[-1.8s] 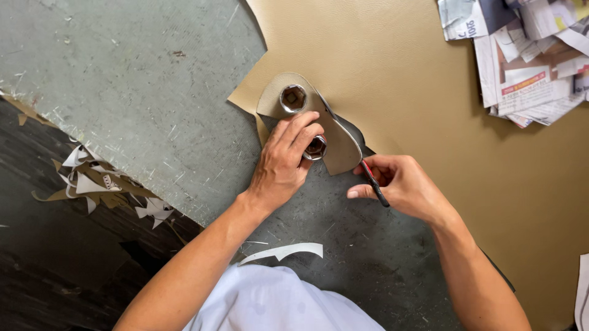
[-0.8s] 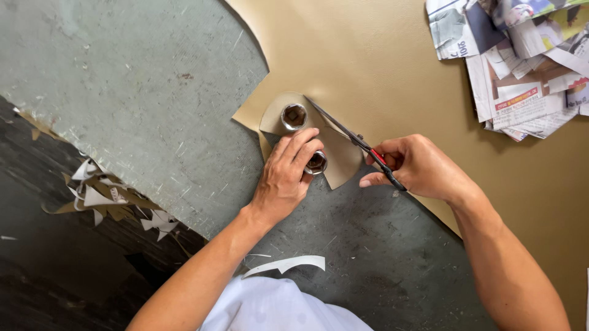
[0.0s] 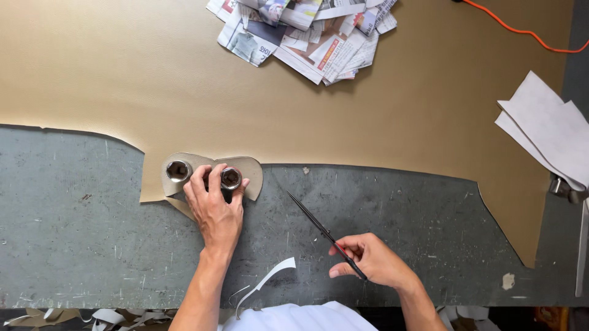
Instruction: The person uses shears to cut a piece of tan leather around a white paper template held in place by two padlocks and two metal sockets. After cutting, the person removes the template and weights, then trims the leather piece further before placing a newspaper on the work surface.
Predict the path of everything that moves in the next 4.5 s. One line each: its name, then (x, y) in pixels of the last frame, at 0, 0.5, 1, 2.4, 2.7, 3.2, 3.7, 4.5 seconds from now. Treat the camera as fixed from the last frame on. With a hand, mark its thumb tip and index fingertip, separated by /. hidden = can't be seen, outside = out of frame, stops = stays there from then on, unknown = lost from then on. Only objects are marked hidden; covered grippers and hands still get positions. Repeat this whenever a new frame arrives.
red and black handled shears: (331, 239) (319, 249) (284, 269) (198, 254) (195, 254) (179, 253) (166, 252) (137, 235)
left hand: (246, 183)/(224, 166) (207, 215)/(186, 202) (161, 201)/(153, 193) (147, 207)/(149, 198) (144, 204)/(147, 198) (142, 201)/(145, 199) (141, 202)/(146, 200) (129, 192)/(136, 192)
right hand: (330, 275)/(334, 259) (320, 285)/(322, 268) (281, 308)/(287, 287) (176, 295)/(191, 277) (171, 296)/(186, 282) (150, 291)/(166, 280) (133, 285)/(149, 276) (90, 253)/(110, 251)

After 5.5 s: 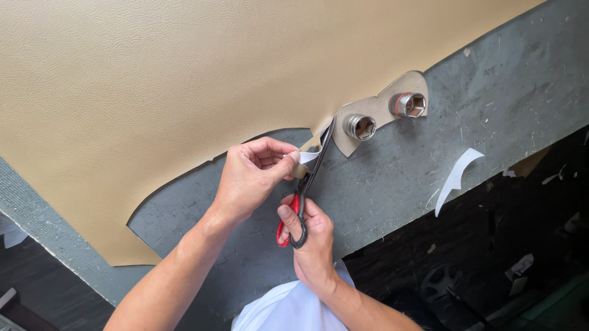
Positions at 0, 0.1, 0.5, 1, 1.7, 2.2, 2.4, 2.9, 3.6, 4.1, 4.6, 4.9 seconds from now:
red and black handled shears: (306, 184) (304, 181) (300, 173) (299, 159) (307, 171) (401, 196) (445, 219) (517, 146) outside outside outside outside
silver metal socket: (360, 127) (360, 127) (360, 127) (360, 127) (360, 127) (342, 115) (371, 100) (435, 69) (507, 33) outside outside outside
reddish metal socket: (409, 105) (409, 105) (409, 105) (409, 105) (409, 105) (409, 105) (409, 105) (402, 49) (544, 21) outside outside outside
curved beige pattern template: (380, 110) (380, 110) (380, 110) (380, 110) (380, 110) (380, 110) (380, 110) (366, 62) (498, 30) (578, 5) outside outside
small curved tan leather piece: hidden hidden hidden hidden hidden hidden hidden (320, 70) (459, 43) (558, 16) (566, 4) (566, 4)
large tan leather sheet: (221, 69) (221, 69) (221, 69) (221, 69) (206, 30) outside stops
left hand: (296, 156)/(297, 153) (295, 155)/(296, 151) (290, 147)/(292, 144) (292, 139)/(292, 139) (293, 142)/(293, 138) (363, 131)/(354, 96) (369, 105)/(362, 65) (379, 80)/(370, 31) (521, 38)/(518, 13) outside outside outside
right hand: (283, 208)/(282, 204) (283, 203)/(279, 200) (285, 187)/(273, 181) (294, 169)/(270, 172) (290, 189)/(277, 201) (380, 215)/(380, 220) (427, 211)/(419, 225) (495, 157)/(492, 157) outside outside outside outside

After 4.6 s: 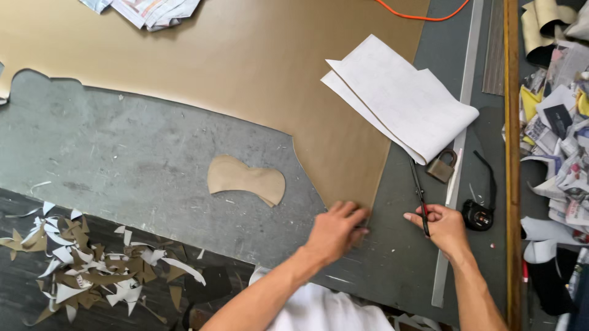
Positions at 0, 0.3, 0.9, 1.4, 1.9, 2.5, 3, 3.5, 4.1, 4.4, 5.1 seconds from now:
red and black handled shears: (421, 196) (442, 192) (464, 226) (453, 238) (459, 227) stops
silver metal socket: (346, 221) (405, 234) (389, 235) stops
reddish metal socket: (308, 206) (341, 212) (401, 222) stops
curved beige pattern template: (247, 179) (247, 179) (251, 181) (254, 180) (362, 240) outside outside outside (515, 244) hidden hidden
small curved tan leather piece: (248, 184) (248, 184) (253, 185) (252, 183) (359, 241) outside outside hidden hidden hidden hidden
folded white sheet: (400, 97) (400, 97) (400, 97) (400, 97) (400, 97) (400, 97) (400, 97) (400, 97) (400, 97) (400, 97) (379, 76)
left hand: (363, 233)/(365, 214) (415, 251)/(413, 222) (230, 182)/(228, 163) (237, 172)/(230, 171) (374, 235)/(376, 225) (310, 182)/(309, 173) (311, 184)/(312, 175) (309, 189)/(308, 179) (305, 186)/(303, 177) (301, 190)/(299, 179) (96, 151)/(86, 137)
right hand: (408, 216)/(417, 214) (429, 224)/(451, 213) (444, 251)/(470, 238) (441, 263)/(471, 246) (367, 258)/(376, 230) outside outside outside (540, 247)/(546, 242) (484, 194)/(489, 184) (367, 115)/(359, 82)

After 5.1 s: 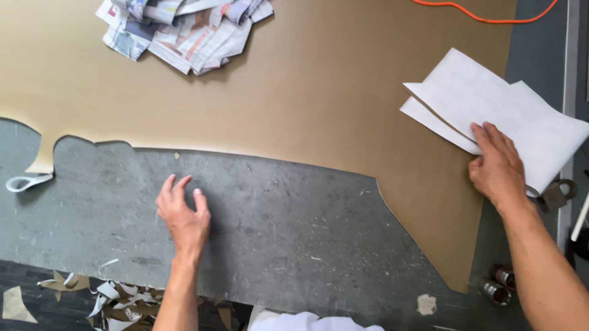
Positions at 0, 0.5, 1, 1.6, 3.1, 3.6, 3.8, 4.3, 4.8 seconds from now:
large tan leather sheet: (258, 92) (258, 92) (258, 92) (225, 89) (243, 90) stops
folded white sheet: (497, 120) (485, 92) (490, 85) stops
left hand: (198, 193)/(187, 178) (136, 140)/(112, 131) (83, 124)/(63, 126) (71, 111)/(68, 122) (159, 156)/(138, 145) (354, 220)/(366, 229) (357, 218)/(374, 240) (349, 216)/(371, 241) (359, 218)/(344, 248)
right hand: (481, 159)/(477, 125) (488, 124)/(480, 104) (441, 132)/(460, 111) (414, 144)/(424, 130) (420, 156)/(431, 140) (356, 238)/(328, 209) (349, 256)/(330, 220) (339, 243)/(328, 222) (356, 246)/(337, 226)

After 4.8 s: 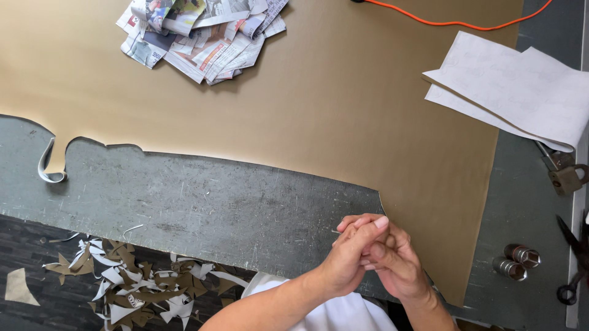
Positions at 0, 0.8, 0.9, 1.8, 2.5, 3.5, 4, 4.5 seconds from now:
left hand: (378, 219)/(364, 248) (367, 201)/(353, 236) (366, 202)/(353, 238) (376, 236)/(381, 227) (489, 276)/(495, 272) outside outside outside
right hand: (376, 246)/(356, 227) (351, 251)/(347, 215) (350, 252)/(346, 215) (444, 284)/(454, 265) outside outside outside outside

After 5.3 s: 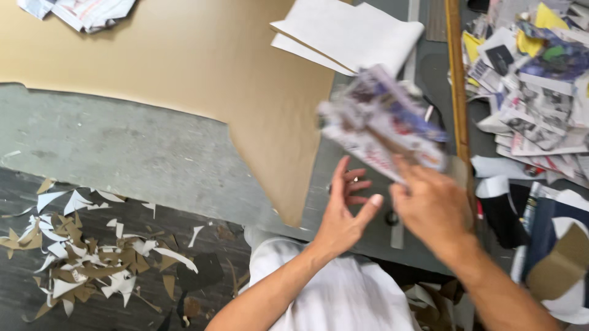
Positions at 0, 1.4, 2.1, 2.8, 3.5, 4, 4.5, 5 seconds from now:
shiny metal socket: hidden (347, 136) (267, 116) stops
folded bundle of newspaper pieces: (382, 124) (134, 97) (89, 82) (87, 88) (81, 84) (49, 72) (100, 81) (80, 79)
left hand: (378, 200)/(346, 159) (165, 148)/(149, 116) (80, 106)/(83, 99) (130, 160)/(121, 133) (86, 121)/(86, 117) (86, 124)/(62, 106) (152, 131)/(144, 115) (92, 111)/(93, 103)
right hand: (398, 187)/(400, 160) (343, 135)/(349, 138) (263, 107)/(272, 95) (192, 116)/(198, 108) (223, 131)/(228, 124) (209, 125)/(214, 118) (219, 130)/(225, 123) (202, 123)/(207, 117)

